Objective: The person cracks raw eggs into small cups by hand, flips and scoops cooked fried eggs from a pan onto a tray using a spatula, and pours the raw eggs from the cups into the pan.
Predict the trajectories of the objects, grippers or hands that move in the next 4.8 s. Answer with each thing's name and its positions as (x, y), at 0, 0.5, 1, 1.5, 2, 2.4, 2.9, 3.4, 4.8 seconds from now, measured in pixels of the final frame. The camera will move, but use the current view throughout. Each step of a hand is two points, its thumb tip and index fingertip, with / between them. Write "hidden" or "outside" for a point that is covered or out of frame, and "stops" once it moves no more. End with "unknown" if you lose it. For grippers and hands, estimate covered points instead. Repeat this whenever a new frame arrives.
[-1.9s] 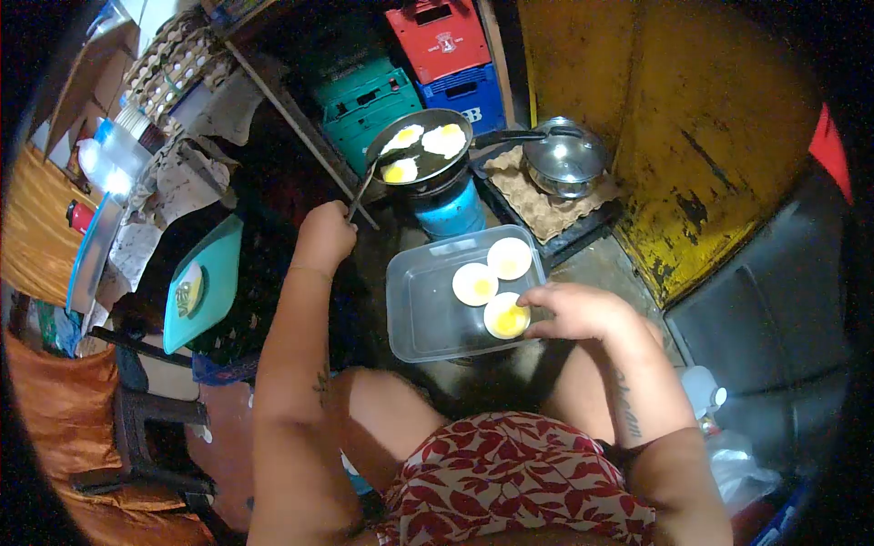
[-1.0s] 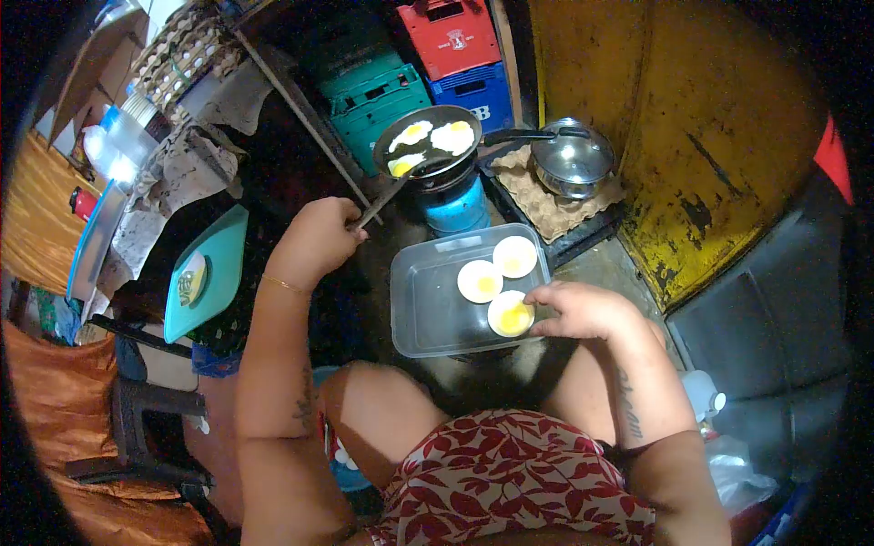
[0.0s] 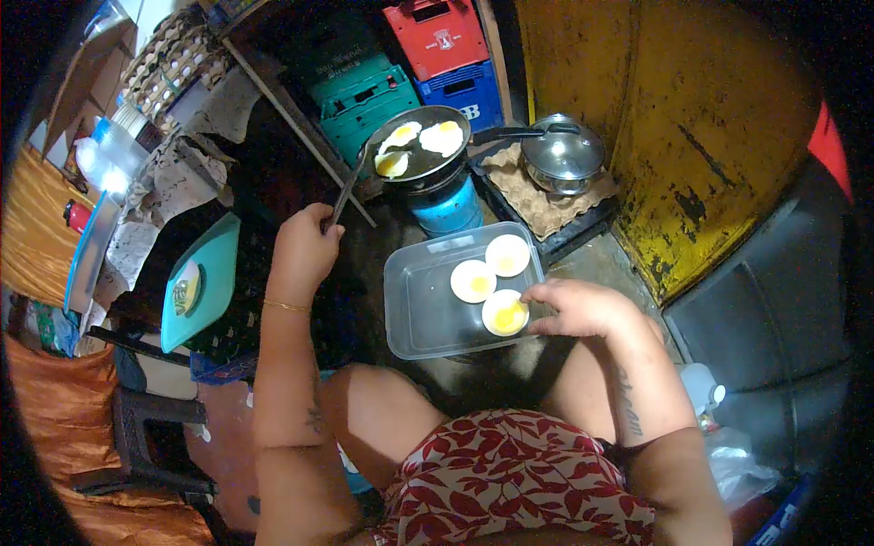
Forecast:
long-handled spatula: (347, 191) (371, 204) (377, 184) (382, 178) (376, 194) (367, 206) (374, 200) (384, 183) (394, 174)
left hand: (337, 226)/(327, 211) (352, 258)/(348, 240) (362, 226)/(359, 211) (366, 223)/(361, 210) (354, 238)/(350, 227) (342, 251)/(340, 236) (349, 247)/(346, 229) (365, 223)/(359, 213) (399, 207)/(401, 212)

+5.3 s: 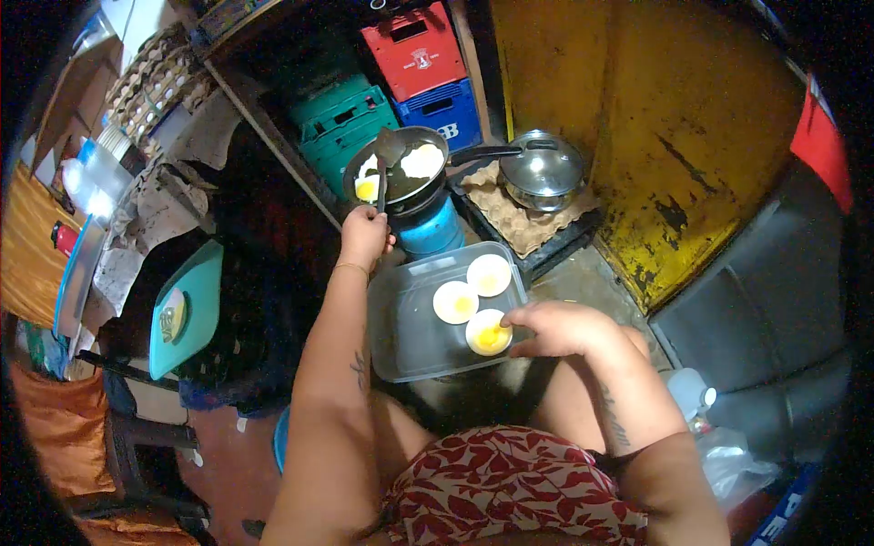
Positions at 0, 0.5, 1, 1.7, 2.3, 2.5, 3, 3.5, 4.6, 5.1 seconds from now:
long-handled spatula: (382, 183) (380, 174) (378, 174) (379, 189) (353, 214) (341, 230) (380, 213) (382, 202) (388, 189) (346, 186)
left hand: (384, 213)/(386, 219) (385, 203)/(386, 209) (373, 208)/(376, 206) (380, 237)/(376, 230) (349, 258)/(341, 243) (332, 278)/(328, 262) (363, 262)/(365, 252) (376, 248)/(368, 233) (381, 226)/(375, 221) (350, 223)/(343, 217)

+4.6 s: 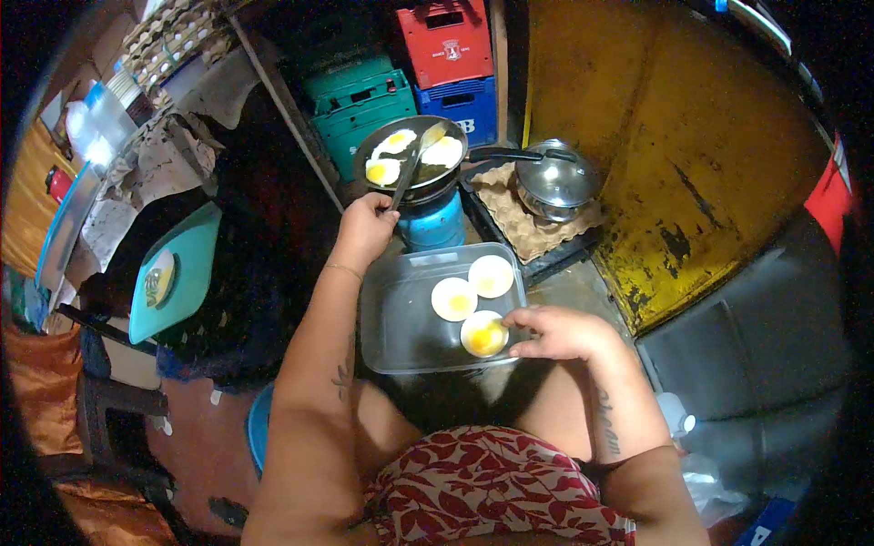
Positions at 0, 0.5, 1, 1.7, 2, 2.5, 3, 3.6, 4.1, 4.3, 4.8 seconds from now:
long-handled spatula: (407, 175) (361, 166) (361, 168) (357, 167) (351, 178) (349, 177) (350, 181) (375, 166) (360, 182) stops
left hand: (394, 212)/(388, 205) (360, 203)/(353, 197) (359, 201)/(362, 202) (351, 204)/(346, 198) (346, 213)/(341, 207) (336, 212)/(330, 198) (322, 223)/(324, 215) (350, 203)/(352, 195) (337, 221)/(335, 210) (345, 218)/(343, 208) (336, 222)/(334, 212)

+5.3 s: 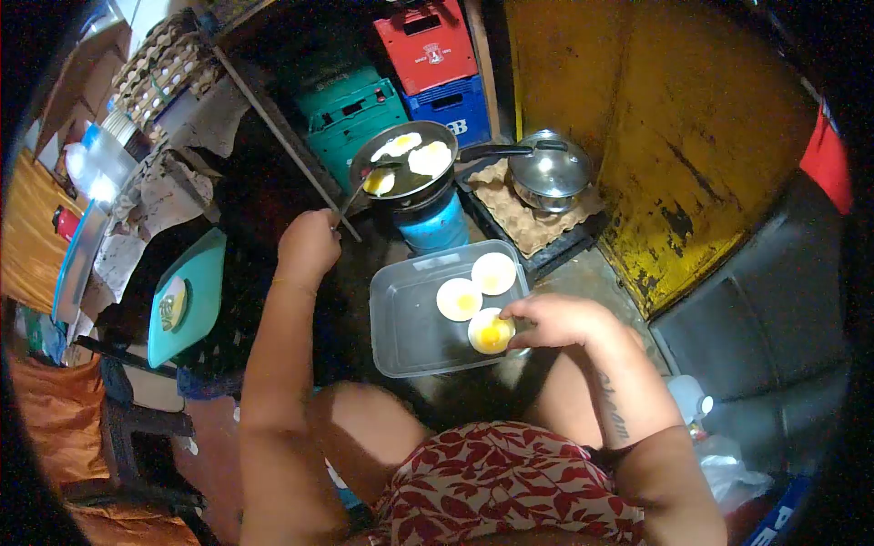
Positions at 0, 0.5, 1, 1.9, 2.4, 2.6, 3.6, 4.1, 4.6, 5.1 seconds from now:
long-handled spatula: (351, 199) (363, 197) (355, 214) (370, 225) (438, 156) (461, 159) (457, 153) (412, 120) (405, 110) (423, 170)
left hand: (331, 235)/(329, 223) (358, 247)/(348, 234) (364, 260)/(355, 247) (386, 282)/(371, 262) (394, 289)/(372, 267) (355, 280)/(334, 262) (374, 267)/(363, 249) (382, 266)/(370, 248) (381, 276)/(370, 263) (421, 275)/(406, 256)
right hand: (514, 346)/(506, 319) (508, 348)/(504, 319) (499, 360)/(498, 329) (416, 247)/(418, 247) (453, 186)/(456, 172) (478, 161)/(476, 152) (473, 144)/(475, 144) (425, 109)/(430, 110) (405, 113)/(409, 108) (424, 177)/(420, 182)

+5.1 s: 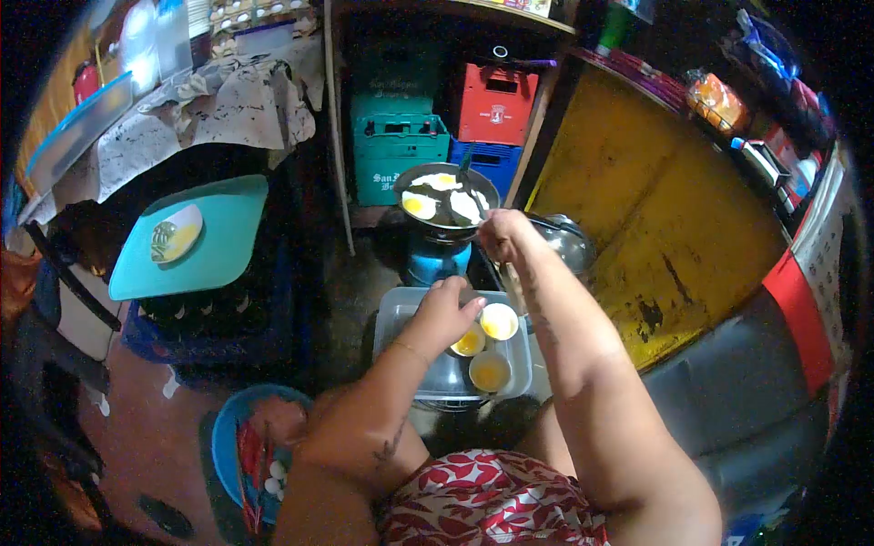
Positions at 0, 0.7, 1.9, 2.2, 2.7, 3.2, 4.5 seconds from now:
long-handled spatula: (481, 213) (437, 218) (435, 239) (430, 239) (422, 240) (431, 235) (421, 234)
left hand: (478, 302)/(463, 282) (430, 275)/(421, 267) (452, 274)/(447, 279) (450, 283)/(448, 284) (433, 290)/(434, 285) (437, 286)/(432, 279) (429, 279)/(427, 274)
right hand: (478, 219)/(474, 222) (456, 251)/(452, 254) (459, 322)/(447, 307) (302, 348)/(293, 338) (502, 269)/(501, 259) (526, 339)/(529, 332) (489, 339)/(493, 326)

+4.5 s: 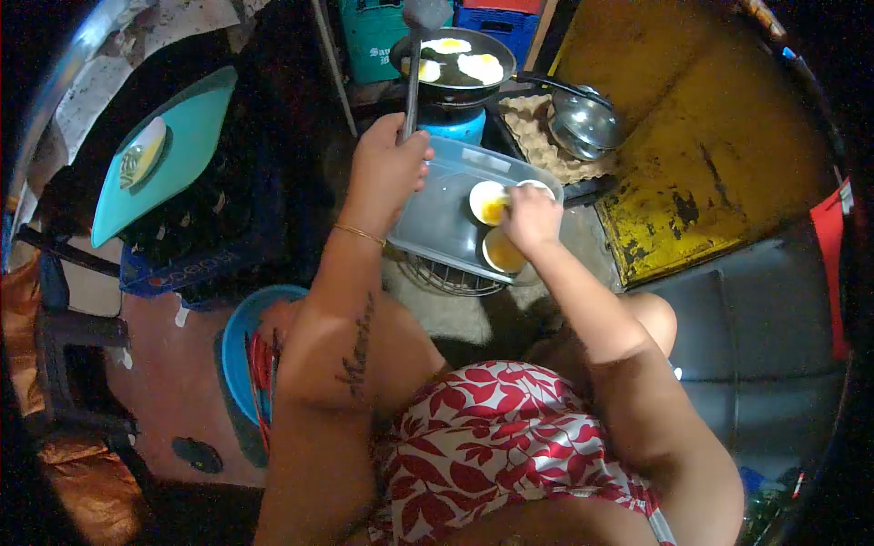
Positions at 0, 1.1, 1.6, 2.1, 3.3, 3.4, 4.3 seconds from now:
long-handled spatula: (414, 82) (385, 79) (399, 82) (452, 65) (412, 72) (417, 73) (464, 45)
left hand: (427, 134)/(425, 130) (397, 128)/(396, 125) (408, 137)/(398, 122) (446, 90)/(443, 60) (357, 62)/(373, 67) (373, 67)/(386, 71) (450, 24)/(449, 38)
right hand: (508, 213)/(512, 197) (534, 148)/(536, 143) (613, 223)/(616, 205) (593, 226)/(593, 209) (604, 221)/(604, 209) (602, 221)/(602, 209) (598, 218)/(598, 204)

